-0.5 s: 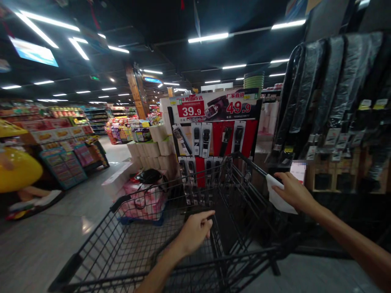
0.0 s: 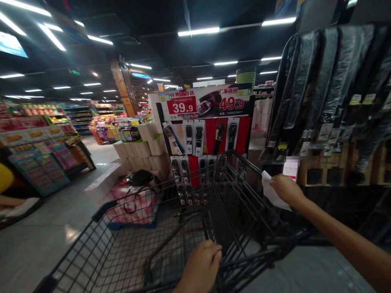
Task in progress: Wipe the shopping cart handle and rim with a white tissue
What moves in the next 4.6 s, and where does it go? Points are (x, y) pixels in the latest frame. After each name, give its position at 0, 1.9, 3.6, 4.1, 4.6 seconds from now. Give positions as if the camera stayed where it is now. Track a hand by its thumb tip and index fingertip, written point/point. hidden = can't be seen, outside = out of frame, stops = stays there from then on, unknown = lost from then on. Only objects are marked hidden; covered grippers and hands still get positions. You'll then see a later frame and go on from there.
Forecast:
white tissue: (273, 192) (247, 193) (257, 252) (235, 262) (313, 240)
black wire shopping cart: (174, 232) (169, 232) (180, 227) (183, 225) (187, 222)
left hand: (217, 252)/(225, 253) (223, 270)/(222, 266) (198, 277)/(193, 277) unknown
right hand: (272, 181)/(273, 184) (258, 200)/(251, 204) (253, 266)/(246, 257) (242, 272)/(231, 265) (312, 263)/(304, 248)

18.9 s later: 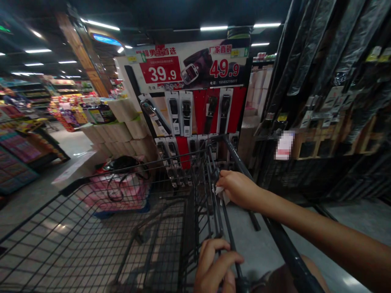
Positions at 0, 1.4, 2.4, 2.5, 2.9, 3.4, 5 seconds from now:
white tissue: (222, 192) (224, 216) (216, 170) (217, 172) (215, 188) (215, 191) (260, 205)
left hand: (231, 272)/(240, 265) (226, 268)/(238, 263) (217, 203)/(217, 219) (217, 203)/(218, 219) (217, 203)/(219, 218) (218, 208)/(221, 222) (220, 208)/(221, 225)
right hand: (228, 188)/(220, 193) (230, 214)/(229, 223) (218, 163)/(208, 166) (219, 165)/(209, 170) (219, 188)/(216, 194) (220, 192)/(215, 197) (266, 198)/(251, 190)

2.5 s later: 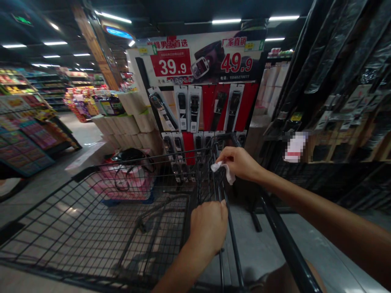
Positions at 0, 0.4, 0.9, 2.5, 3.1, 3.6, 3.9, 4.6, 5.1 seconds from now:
white tissue: (224, 169) (221, 186) (221, 188) (270, 207) (271, 202) (250, 170) (239, 152) (251, 174) (257, 202)
black wire shopping cart: (157, 220) (155, 223) (155, 220) (156, 224) (159, 221) (162, 216) (163, 215) (163, 218) (163, 219)
left hand: (222, 201)/(222, 217) (222, 201)/(223, 216) (223, 205)/(224, 219) (224, 205)/(225, 223) (223, 206)/(221, 226) stops
right hand: (226, 162)/(216, 167) (225, 185)/(221, 192) (225, 190)/(220, 194) (278, 199)/(262, 190) (269, 191)/(261, 184) (250, 191)/(238, 176) (237, 165)/(229, 160) (256, 181)/(238, 174) (272, 217)/(260, 210)

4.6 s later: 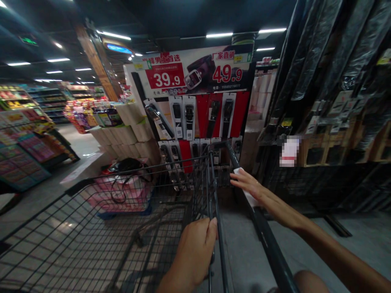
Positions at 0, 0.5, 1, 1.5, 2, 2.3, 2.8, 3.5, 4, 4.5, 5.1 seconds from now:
white tissue: (243, 182) (249, 212) (247, 217) (231, 172) (230, 162) (241, 189) (228, 162) (213, 138) (214, 146) (228, 147) (237, 168)
black wire shopping cart: (154, 233) (154, 234) (155, 230) (156, 230) (158, 232) (166, 225) (170, 219) (166, 213) (165, 216) (163, 225) (163, 229)
left hand: (215, 218)/(214, 241) (216, 218)/(215, 241) (214, 220)/(213, 243) (214, 221)/(211, 243) (210, 213)/(206, 208) (216, 186)/(208, 172) (207, 193)/(216, 186) (207, 199)/(216, 191) (204, 202)/(214, 193) (207, 198)/(217, 190) (210, 193)/(219, 185)
right hand: (248, 190)/(231, 182) (265, 228)/(252, 221) (268, 230)/(252, 222) (240, 172)/(233, 173) (239, 167)/(231, 164) (253, 195)/(245, 193) (235, 162)/(228, 163) (219, 136)/(213, 135) (219, 146)/(218, 148) (234, 149)/(229, 150) (245, 171)/(239, 170)

